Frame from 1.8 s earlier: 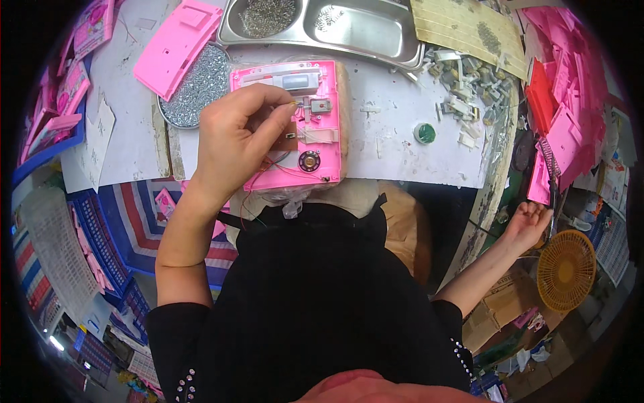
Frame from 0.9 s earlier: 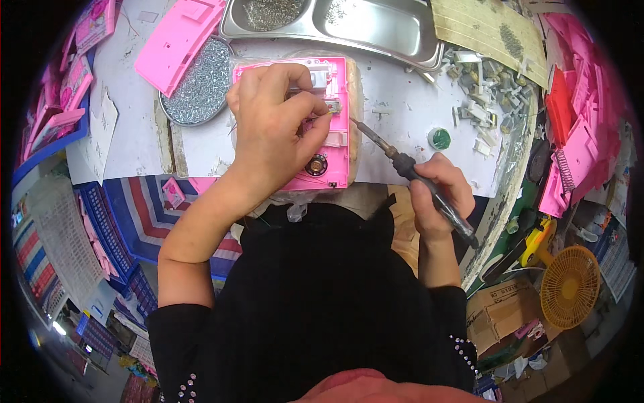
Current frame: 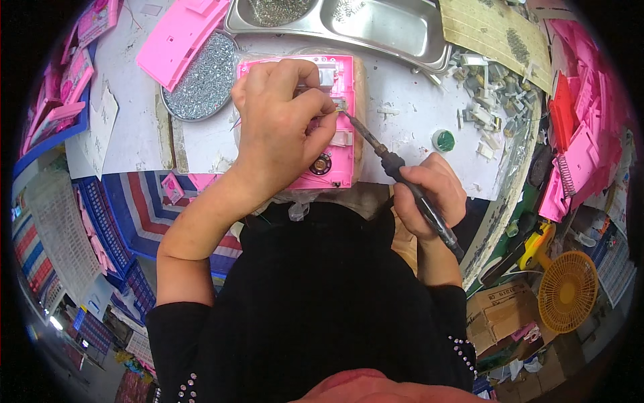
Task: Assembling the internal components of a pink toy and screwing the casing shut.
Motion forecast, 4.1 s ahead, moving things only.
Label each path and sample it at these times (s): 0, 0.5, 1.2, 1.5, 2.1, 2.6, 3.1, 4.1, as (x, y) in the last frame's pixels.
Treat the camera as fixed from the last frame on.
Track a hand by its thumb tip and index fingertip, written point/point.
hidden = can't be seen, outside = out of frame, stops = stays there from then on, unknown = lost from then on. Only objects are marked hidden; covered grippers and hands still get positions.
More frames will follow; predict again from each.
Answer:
soldering iron: (404, 178) (414, 180) (409, 167) (404, 165) (412, 169) (430, 171) (380, 101) (398, 104)
left hand: (326, 117)/(322, 115) (326, 116)/(322, 115) (329, 108)/(329, 100) (329, 108)/(331, 101) (330, 108)/(328, 106) (265, 122)/(261, 103) (298, 92)/(297, 88) (295, 99)/(290, 97)
right hand: (398, 181)/(406, 168) (404, 182)/(417, 169) (398, 168)/(410, 154) (393, 166)/(405, 153) (402, 169)/(413, 157) (422, 170)/(436, 158) (359, 119)/(369, 78) (367, 121)/(388, 93)

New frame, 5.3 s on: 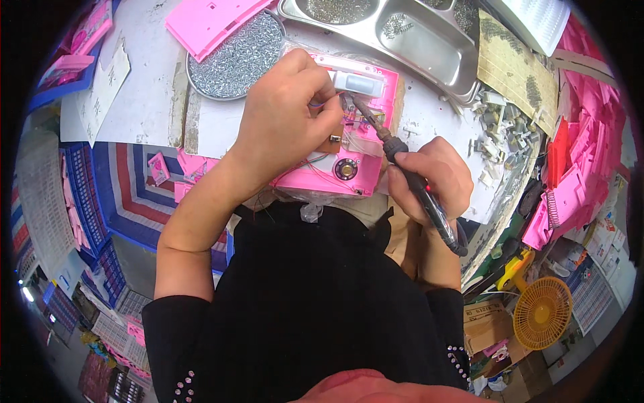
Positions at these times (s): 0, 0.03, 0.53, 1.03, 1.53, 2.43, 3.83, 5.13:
soldering iron: (408, 166) (407, 166) (413, 167) (406, 160) (406, 166) (451, 190) (440, 223) (439, 221)
left hand: (332, 100)/(321, 100) (331, 99)/(321, 99) (333, 101)/(323, 100) (332, 99)/(324, 98) (332, 94)/(325, 97) (351, 150)/(356, 140) (336, 155)/(341, 147) (332, 155)/(339, 147)
right hand: (393, 163)/(405, 153) (393, 163)/(405, 154) (393, 165)/(404, 156) (390, 158)/(399, 148) (391, 161)/(404, 151) (428, 181)/(445, 171) (410, 217)/(420, 209) (411, 214)/(421, 204)

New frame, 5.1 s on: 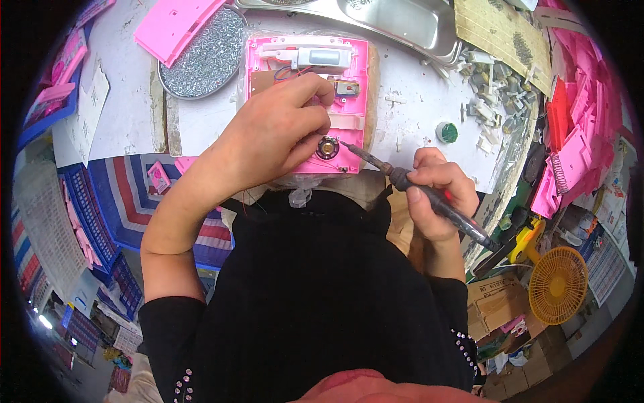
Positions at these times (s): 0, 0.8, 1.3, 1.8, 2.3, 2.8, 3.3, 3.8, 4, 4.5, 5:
soldering iron: (417, 187) (400, 194) (420, 193) (405, 187) (399, 184) (510, 208) (569, 252) (566, 208) stops
left hand: (312, 136)/(317, 127) (316, 135)/(317, 127) (316, 138)/(318, 127) (325, 138)/(326, 127) (327, 139)/(330, 129) (324, 142)/(328, 131) (313, 131)/(319, 123) (295, 137)/(308, 112) (304, 144)/(320, 127) (304, 134)/(324, 115) (331, 113)/(352, 87)
right hand: (403, 188)/(412, 176) (396, 196)/(405, 186) (407, 196)/(417, 184) (397, 191)/(405, 182) (391, 187)/(399, 178) (509, 205)/(513, 195) (562, 241)/(560, 241) (524, 210)/(523, 183) (428, 159)/(439, 146) (352, 87)/(373, 93) (365, 90)/(366, 91)

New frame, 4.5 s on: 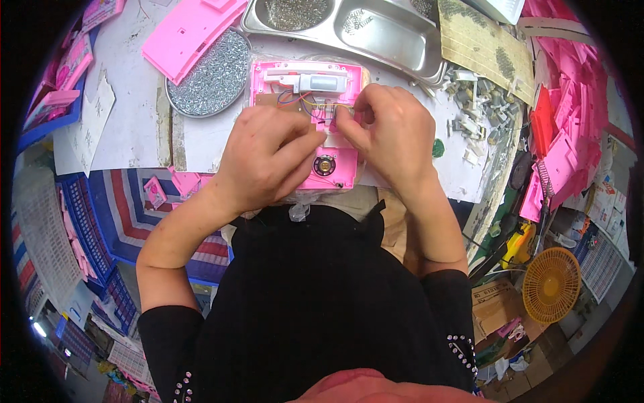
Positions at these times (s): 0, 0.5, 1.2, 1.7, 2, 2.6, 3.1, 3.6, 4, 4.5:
pink toy back cover: hidden hidden hidden hidden hidden hidden (585, 179) (499, 110) (320, 51) (318, 119)
left hand: (303, 153)/(322, 136) (328, 133)/(346, 110) (300, 122)/(313, 105) (315, 99)/(296, 95) (306, 97)/(290, 96) (304, 97)/(287, 99) (319, 103)/(297, 94) (332, 97)/(303, 90) (280, 72)/(283, 28) (291, 137)/(271, 79)
right hand: (346, 109)/(365, 114) (358, 111)/(359, 112) (354, 110)/(359, 109) (332, 111)/(358, 95) (325, 102)/(352, 91) (561, 112)/(579, 111) (597, 187)/(599, 185) (521, 158)/(540, 147) (401, 75)/(403, 41) (355, 156)/(372, 118)

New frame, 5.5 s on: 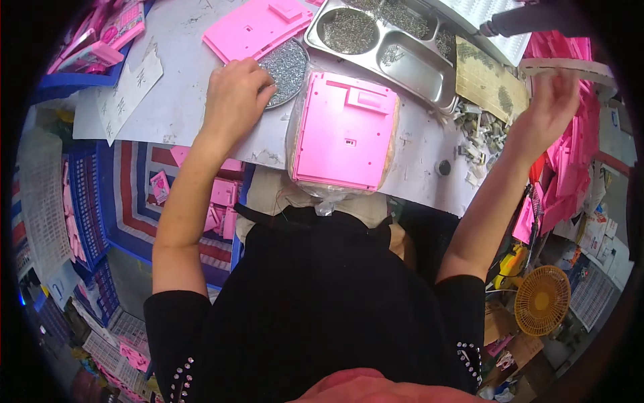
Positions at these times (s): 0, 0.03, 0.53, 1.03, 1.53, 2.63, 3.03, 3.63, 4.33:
electric screwdriver: (538, 18) (538, 18) (521, 23) (540, 21) (540, 21) (540, 21) (540, 21) hidden hidden
left hand: (267, 87)/(262, 81) (271, 86)/(266, 81) (262, 80)/(256, 80) (260, 104)/(253, 108) (313, 94)/(304, 92) (363, 142)/(371, 132) (260, 88)/(257, 83) (256, 107)/(248, 107) (318, 142)/(310, 140)
right hand: (510, 77)/(516, 75) (535, 65)/(541, 57) (484, 14)/(508, 10) (281, 72)/(284, 66) (382, 74)/(386, 74) (404, 104)/(406, 94) (404, 90)/(407, 82) (275, 71)/(275, 69) (377, 174)/(375, 169)

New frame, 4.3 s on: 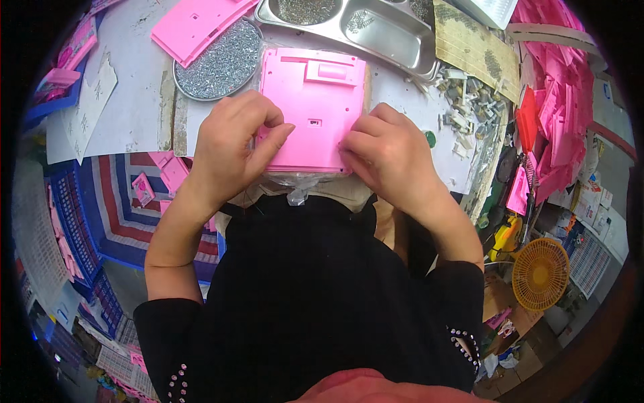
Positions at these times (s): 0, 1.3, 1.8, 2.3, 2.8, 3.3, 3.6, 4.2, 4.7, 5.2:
electric screwdriver: hidden (506, 10) (473, 135) (508, 178) (475, 219) (483, 218) (426, 213) (501, 90) (442, 10) (547, 135)
left hand: (281, 126)/(271, 125) (324, 150)/(326, 142) (322, 143)/(320, 133) (231, 62)/(227, 58) (283, 120)/(283, 112) (323, 145)/(325, 137) (323, 146)/(329, 135) (322, 152)/(325, 140) (321, 148)/(316, 142) (296, 124)/(299, 117)

